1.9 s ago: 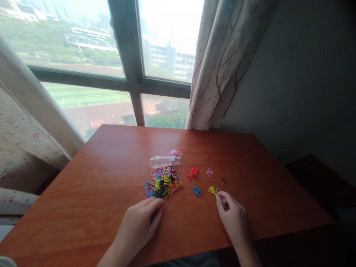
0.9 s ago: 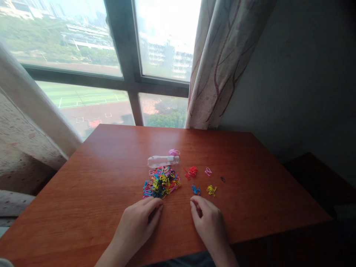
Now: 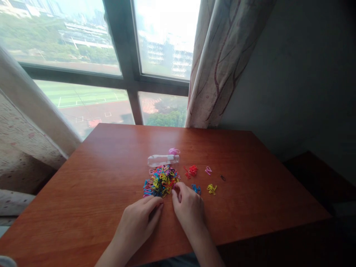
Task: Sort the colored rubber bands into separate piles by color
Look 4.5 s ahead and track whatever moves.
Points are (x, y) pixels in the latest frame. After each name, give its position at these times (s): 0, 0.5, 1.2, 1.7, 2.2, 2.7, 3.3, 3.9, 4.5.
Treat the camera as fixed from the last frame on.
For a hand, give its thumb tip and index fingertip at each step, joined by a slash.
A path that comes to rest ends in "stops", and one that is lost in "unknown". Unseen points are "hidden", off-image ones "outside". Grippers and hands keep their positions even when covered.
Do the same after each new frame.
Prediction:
pink paper clip: (174, 188) (176, 189) (209, 172) stops
left hand: (159, 206)/(163, 207) (159, 206)/(162, 207) (159, 206)/(162, 207) (158, 206)/(162, 206) (157, 199)/(161, 194) (160, 195)/(162, 192) (158, 197)/(160, 196) (154, 196)/(157, 192) (161, 197)/(161, 196)
right hand: (176, 192)/(174, 189) (181, 192)/(178, 195) (213, 173)/(211, 176) (190, 190)/(186, 192) (180, 199)/(176, 202) stops

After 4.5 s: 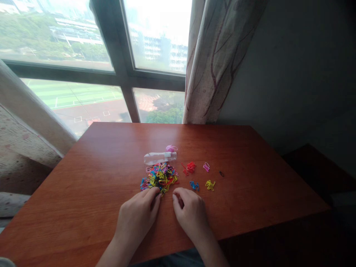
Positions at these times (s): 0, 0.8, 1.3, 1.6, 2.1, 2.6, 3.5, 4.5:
yellow paper clip: hidden (163, 192) (171, 194) (172, 196) (211, 184) (210, 184) hidden hidden
left hand: (158, 195)/(159, 194) (159, 194)/(161, 192) (164, 199)/(167, 199) (164, 199)/(167, 197) (155, 205)/(160, 202) (154, 201)/(157, 199) (154, 199)/(157, 198) (160, 209)/(165, 210)
right hand: (178, 197)/(174, 199) (178, 196)/(174, 200) (176, 197)/(172, 189) (177, 198)/(172, 197) (214, 184)/(212, 184) (212, 188)/(210, 185) (181, 199)/(175, 199) (178, 207)/(172, 207)

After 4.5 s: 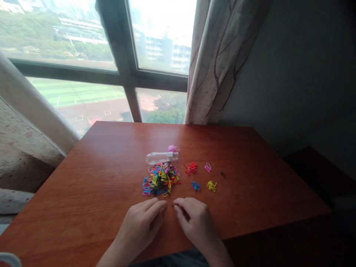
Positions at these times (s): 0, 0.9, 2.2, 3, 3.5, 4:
black paper clip: (173, 205) (223, 176) stops
yellow paper clip: hidden hidden (163, 194) (212, 183) hidden hidden
left hand: (162, 209)/(167, 209) (158, 202)/(162, 202) (156, 198)/(158, 198) (208, 183)/(208, 184) (179, 192)/(181, 195) (158, 205)/(160, 206)
right hand: (179, 206)/(174, 207) (223, 177)/(221, 175) (189, 203)/(183, 203) (189, 209)/(185, 215) (186, 206)/(181, 209) (171, 202)/(171, 201)

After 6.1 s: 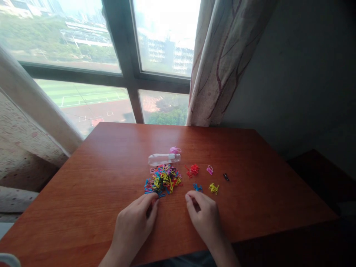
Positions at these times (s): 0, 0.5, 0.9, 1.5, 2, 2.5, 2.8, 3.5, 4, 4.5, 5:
blue paper clip: (161, 197) (162, 196) (164, 198) (189, 193) (197, 186) hidden hidden hidden hidden hidden hidden
red paper clip: hidden hidden hidden hidden hidden hidden hidden (174, 189) (173, 189) (173, 191) (193, 171)
left hand: (155, 202)/(157, 200) (156, 201)/(157, 199) (158, 202)/(159, 202) (182, 193)/(181, 197) (192, 186)/(192, 189) (158, 206)/(161, 205) (158, 205)/(162, 205) stops
right hand: (191, 196)/(186, 200) (183, 201)/(180, 206) (183, 202)/(179, 207) (186, 210)/(182, 216) (188, 212)/(182, 216) (182, 206)/(178, 206) (175, 198)/(175, 195) (177, 194)/(175, 191) (178, 192)/(175, 190) (178, 193)/(175, 193) (197, 171)/(195, 172)

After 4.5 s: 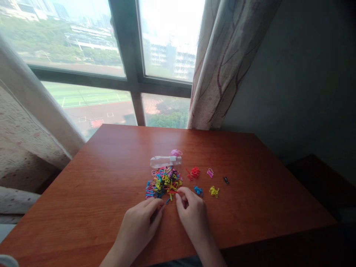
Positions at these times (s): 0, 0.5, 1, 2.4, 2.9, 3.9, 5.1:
red paper clip: (174, 193) (194, 173) hidden hidden hidden hidden hidden
blue paper clip: (168, 202) (168, 202) (168, 202) hidden (172, 198) (195, 188) hidden
left hand: (161, 207)/(163, 209) (160, 208)/(163, 210) (161, 208)/(163, 211) (170, 203)/(169, 201) (168, 201)/(171, 198) (189, 190)/(190, 194) (163, 208)/(167, 210)
right hand: (180, 195)/(176, 195) (198, 174)/(196, 175) (195, 183)/(193, 184) (182, 203)/(178, 206) (182, 202)/(178, 205) (188, 216)/(183, 220) (177, 201)/(175, 201)

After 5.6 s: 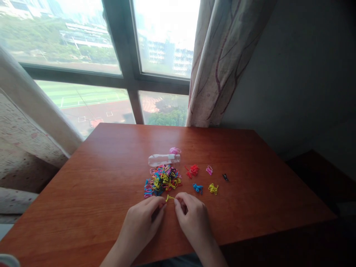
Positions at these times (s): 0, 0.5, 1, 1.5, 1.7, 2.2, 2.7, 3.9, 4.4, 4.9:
yellow paper clip: (172, 197) (210, 189) (211, 188) hidden hidden hidden hidden hidden hidden hidden
blue paper clip: hidden hidden hidden hidden hidden hidden hidden (161, 205) (185, 200) (201, 189)
left hand: (162, 206)/(165, 207) (161, 205)/(164, 208) (160, 205)/(164, 205) (161, 204)/(164, 204) (162, 203)/(164, 204) (159, 196)/(160, 189) (159, 196)/(159, 188) (155, 207)/(157, 206) (180, 197)/(181, 201) (198, 190)/(198, 192)
right hand: (179, 200)/(175, 202) (213, 193)/(212, 194) (212, 192)/(210, 193) (184, 203)/(179, 206) (183, 204)/(179, 206) (184, 205)/(178, 208) (184, 205)/(178, 208) (183, 205)/(179, 208) (185, 211)/(181, 217) (186, 215)/(182, 219)

